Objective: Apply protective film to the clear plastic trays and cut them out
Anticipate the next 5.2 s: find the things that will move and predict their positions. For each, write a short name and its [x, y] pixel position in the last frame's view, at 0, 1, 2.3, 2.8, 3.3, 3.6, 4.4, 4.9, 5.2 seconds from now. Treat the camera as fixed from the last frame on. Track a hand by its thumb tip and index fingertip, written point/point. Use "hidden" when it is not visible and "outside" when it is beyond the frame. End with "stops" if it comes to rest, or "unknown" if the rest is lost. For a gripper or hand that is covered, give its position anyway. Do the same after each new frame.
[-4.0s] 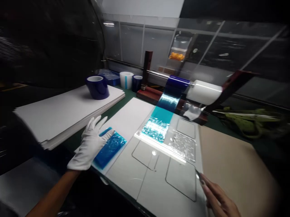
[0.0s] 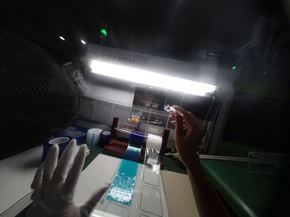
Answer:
clear plastic tray: [147, 105] [137, 115] [157, 214] outside outside outside outside outside outside
clear plastic tray: [195, 112] [175, 102] outside outside outside outside [187, 207] [178, 197] [177, 198]
clear curved plastic sprue: [169, 108] [149, 109] outside outside [164, 216] outside [169, 194] [165, 189] [166, 190]
right hand: [177, 114]/[172, 107] [161, 176]/[161, 165] outside/[209, 193] outside/[196, 208] outside/[184, 187] outside/[190, 210] outside/[192, 186] [182, 209]/[183, 192] outside

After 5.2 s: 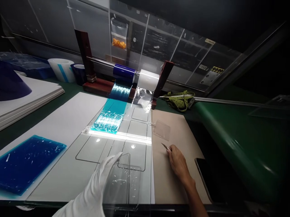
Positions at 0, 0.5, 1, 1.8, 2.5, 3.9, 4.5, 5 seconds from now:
metal craft knife: [169, 150] outside outside outside [183, 171] stops
clear plastic tray: [118, 181] [122, 215] outside [139, 203] [131, 201] [133, 152] [134, 156] [134, 156]
clear plastic tray: [162, 130] [162, 130] [162, 130] [162, 130] [162, 130] [162, 130] [163, 126] [178, 141]
clear curved plastic sprue: [153, 125] [153, 125] [153, 125] [153, 125] [153, 125] [153, 125] [153, 123] [165, 134]
left hand: [118, 183]/[119, 152] [126, 205]/[129, 178] outside/[140, 183] outside/[144, 165] [93, 187]/[138, 185] [39, 168]/[93, 150] [49, 166]/[98, 146] [125, 182]/[106, 145]
right hand: [168, 150]/[167, 153] outside unknown

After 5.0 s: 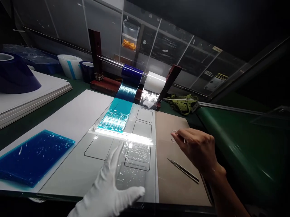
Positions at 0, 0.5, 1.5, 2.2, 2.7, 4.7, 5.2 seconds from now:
clear plastic tray: [186, 143] [135, 179] [124, 197] [130, 180] [138, 183] hidden hidden
clear curved plastic sprue: [174, 136] [149, 162] [140, 192] [148, 169] [154, 177] hidden hidden
left hand: [137, 180]/[117, 143] [149, 194]/[134, 148] [129, 204]/[121, 163] [136, 183]/[134, 146] [142, 195]/[137, 153] unknown
right hand: [173, 133]/[180, 142] [151, 160]/[158, 177] [145, 175]/[140, 192] [149, 163]/[150, 172] [153, 169]/[152, 180] unknown

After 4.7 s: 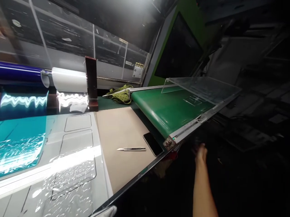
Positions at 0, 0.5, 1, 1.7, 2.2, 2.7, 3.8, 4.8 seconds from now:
metal craft knife: [132, 149] [132, 149] [118, 157] outside outside [119, 189] [102, 160] hidden
clear plastic tray: hidden hidden hidden outside outside outside outside [71, 140]

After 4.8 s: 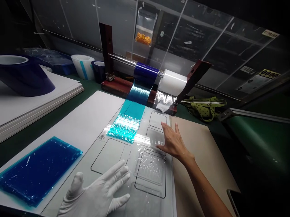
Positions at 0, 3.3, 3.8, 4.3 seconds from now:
metal craft knife: hidden [179, 199] [162, 185] outside
left hand: [72, 173]/[121, 163] [113, 195]/[126, 186] [106, 193]/[126, 183] unknown
right hand: [158, 144]/[160, 122] [169, 192]/[163, 189] [153, 180]/[151, 186] outside

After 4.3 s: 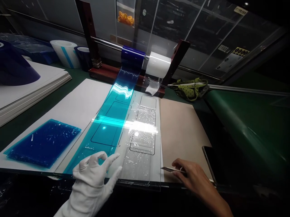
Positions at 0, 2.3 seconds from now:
metal craft knife: [177, 171] [166, 142]
right hand: [175, 169]/[173, 169] [160, 141]/[160, 142]

